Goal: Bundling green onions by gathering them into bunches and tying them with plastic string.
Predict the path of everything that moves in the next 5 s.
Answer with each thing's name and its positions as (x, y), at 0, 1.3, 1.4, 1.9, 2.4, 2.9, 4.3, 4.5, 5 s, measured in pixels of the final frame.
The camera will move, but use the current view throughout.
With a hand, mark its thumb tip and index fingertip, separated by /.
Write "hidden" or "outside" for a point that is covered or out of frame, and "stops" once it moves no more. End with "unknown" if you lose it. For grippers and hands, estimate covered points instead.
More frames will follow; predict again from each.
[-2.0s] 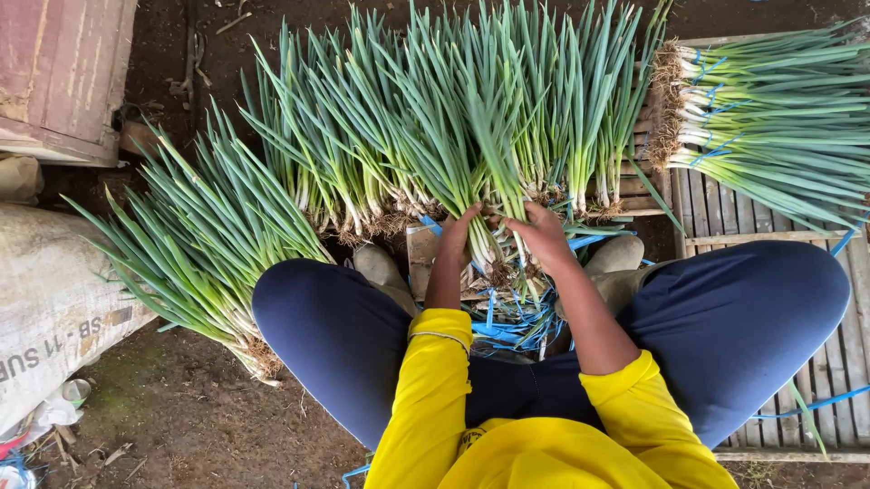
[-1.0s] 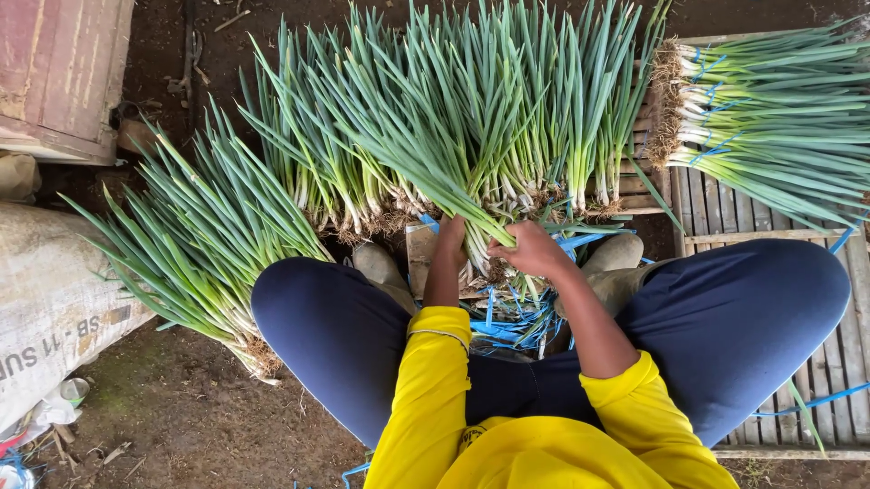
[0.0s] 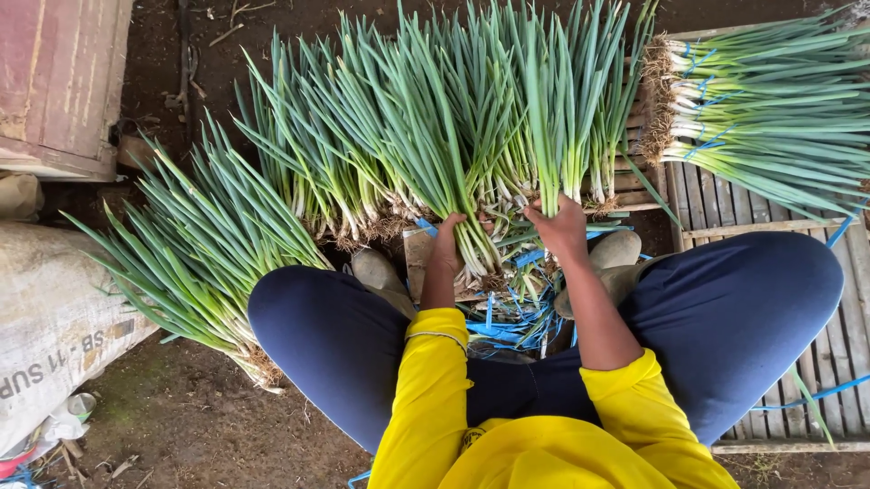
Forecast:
large bunch of green onions: (438, 160) (434, 168) (436, 167) (435, 167) (490, 144) (550, 158) (426, 164) stops
left hand: (465, 215)/(476, 214) (446, 205)/(451, 223) (458, 209)/(451, 223) (477, 216)/(444, 223) (502, 240)/(487, 215) (539, 261)/(533, 241) (455, 224)/(424, 229) (456, 224)/(431, 230) (460, 226)/(442, 230)
right hand: (526, 211)/(537, 208) (466, 232)/(472, 212) (466, 233)/(471, 217) (473, 240)/(474, 232) (493, 201)/(497, 192) (526, 169)/(543, 156) (498, 278)/(503, 268) (496, 282)/(497, 269) (504, 273)/(508, 273)

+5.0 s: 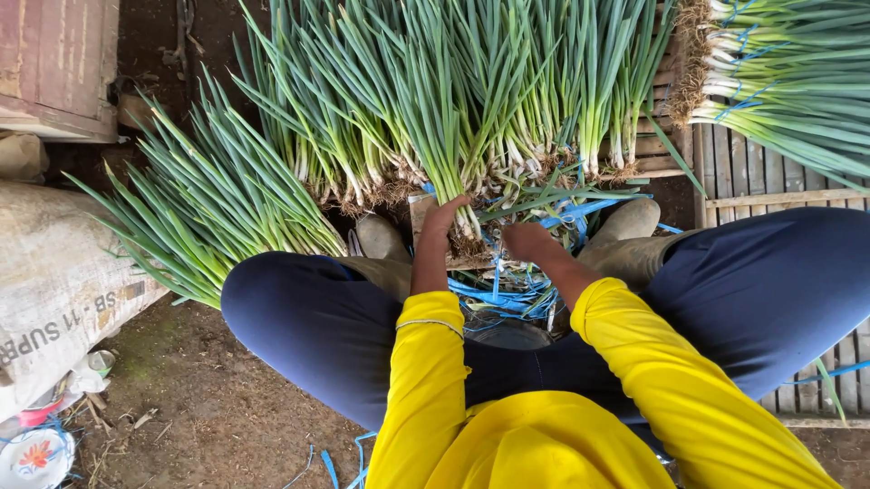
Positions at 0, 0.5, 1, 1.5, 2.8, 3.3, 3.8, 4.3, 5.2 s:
large bunch of green onions: (435, 132) (435, 128) (435, 123) (439, 117) (478, 128) stops
short blue plastic string: hidden (499, 233) (509, 149) (482, 175) hidden hidden hidden hidden hidden
left hand: (467, 196)/(448, 200) (468, 195)/(446, 195) (467, 199)/(449, 202) (487, 183)/(475, 188) (489, 210)/(468, 220) (490, 206)/(466, 212) (495, 209)/(472, 205) (496, 203)/(461, 201) (497, 209)/(469, 205)
right hand: (511, 245)/(516, 245) (501, 239)/(507, 237) (518, 150)/(522, 151) (475, 153)/(467, 171) (517, 158)/(513, 164) (514, 190)/(520, 190) (487, 204)/(490, 199) (497, 202)/(499, 199) (487, 202)/(487, 200)

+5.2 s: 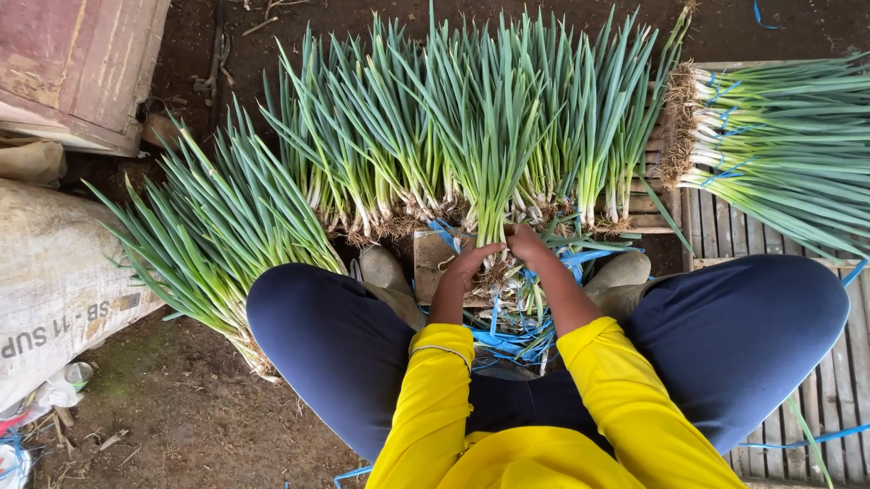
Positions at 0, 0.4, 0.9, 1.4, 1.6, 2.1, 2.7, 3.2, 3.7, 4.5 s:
short blue plastic string: hidden hidden (524, 228) (523, 222) (521, 222) (516, 215) (479, 215) (492, 214) (500, 229) (500, 225)
left hand: (508, 242)/(479, 237) (504, 245)/(480, 236) (508, 243)/(491, 231) (513, 232)/(492, 232) (512, 219)/(493, 229) (487, 223)/(489, 224) (486, 226)/(483, 222) (494, 229)/(492, 226) stops
right hand: (495, 235)/(495, 234) (514, 235)/(515, 231) (520, 228)/(519, 223) (518, 226)/(536, 211) (519, 229)/(537, 209) (513, 225)/(531, 206) (507, 222)/(507, 219) stops

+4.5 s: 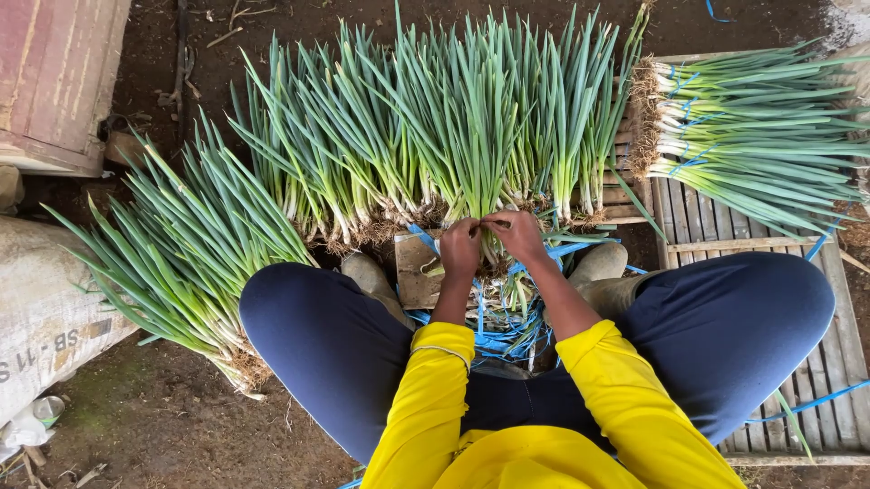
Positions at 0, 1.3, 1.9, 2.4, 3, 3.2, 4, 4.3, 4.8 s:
right hand: (488, 223)/(483, 213) (493, 219)/(492, 215) (493, 221)/(489, 220) (481, 234)/(482, 226) (488, 238)/(483, 235) (489, 239)/(484, 237) (491, 242)/(480, 233) (480, 235)/(479, 232) (488, 231)/(487, 230)

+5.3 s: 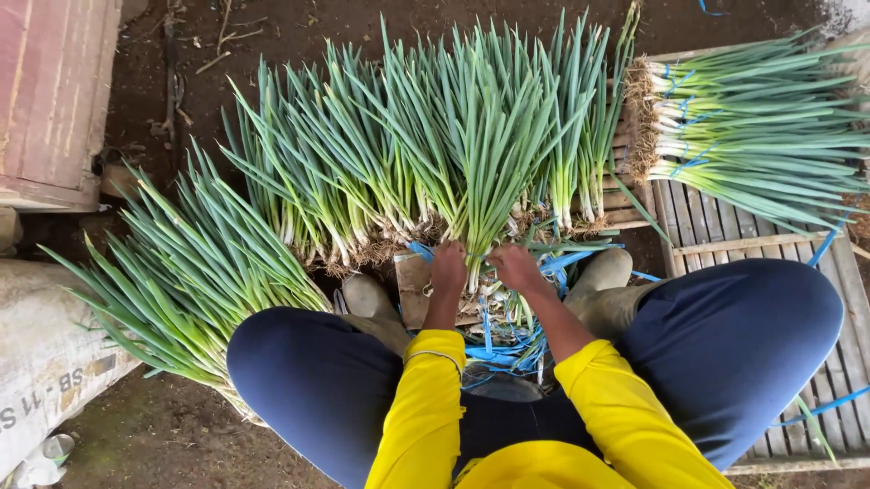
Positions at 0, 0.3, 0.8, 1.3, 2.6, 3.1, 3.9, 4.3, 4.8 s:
large bunch of green onions: (493, 177) (493, 177) (495, 176) (492, 175) (497, 175) (506, 173) (512, 177) stops
left hand: (463, 248)/(461, 253) (460, 250)/(460, 255) (462, 252)/(462, 253) (457, 257)/(459, 255) (457, 247)/(458, 250) (484, 261)/(482, 257) (479, 251)/(482, 255) (480, 249)/(486, 250) (481, 248)/(486, 248)
right hand: (490, 258)/(488, 258) (494, 251)/(492, 249) (483, 248)/(480, 246) (475, 251)/(473, 248) (478, 246)/(475, 245) (502, 241)/(498, 243) (494, 247)/(492, 246) stops

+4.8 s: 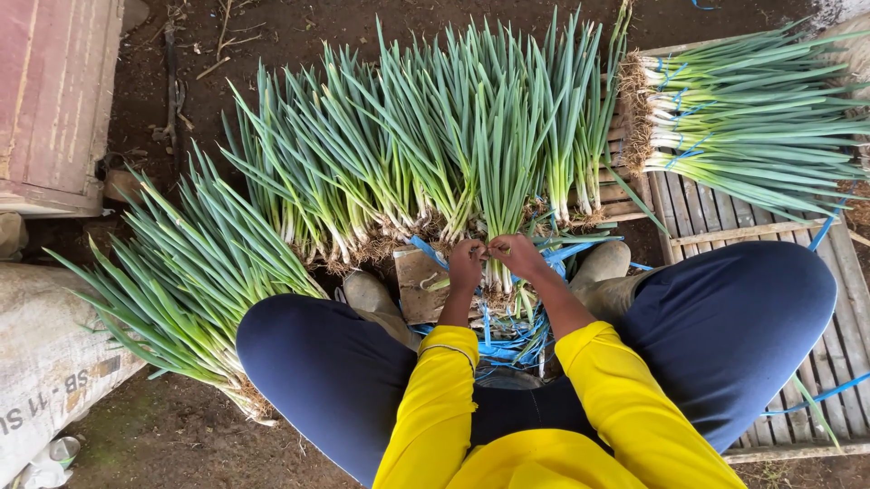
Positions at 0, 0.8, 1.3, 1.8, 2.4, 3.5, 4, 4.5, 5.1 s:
large bunch of green onions: (506, 174) (506, 175) (504, 175) (506, 173) (508, 174) (491, 108) (405, 174) (419, 169) (426, 168)
short blue plastic string: (488, 251) (492, 249) (492, 251) (492, 251) (494, 250) (478, 208) (431, 236) (447, 227) (445, 235)
left hand: (477, 245)/(482, 245) (486, 245)/(488, 242) (487, 250)/(491, 244) (487, 248)/(490, 244) (493, 254)/(488, 255) (467, 218)/(474, 206) (413, 233)/(413, 243) (429, 244)/(431, 243) (433, 246)/(434, 240)
right hand: (490, 247)/(488, 243) (499, 245)/(498, 238) (499, 250)/(496, 245) (497, 247)/(496, 241) (502, 246)/(499, 242) (490, 198)/(488, 196) (440, 227)/(437, 225) (453, 223)/(447, 226) (451, 226)/(447, 229)

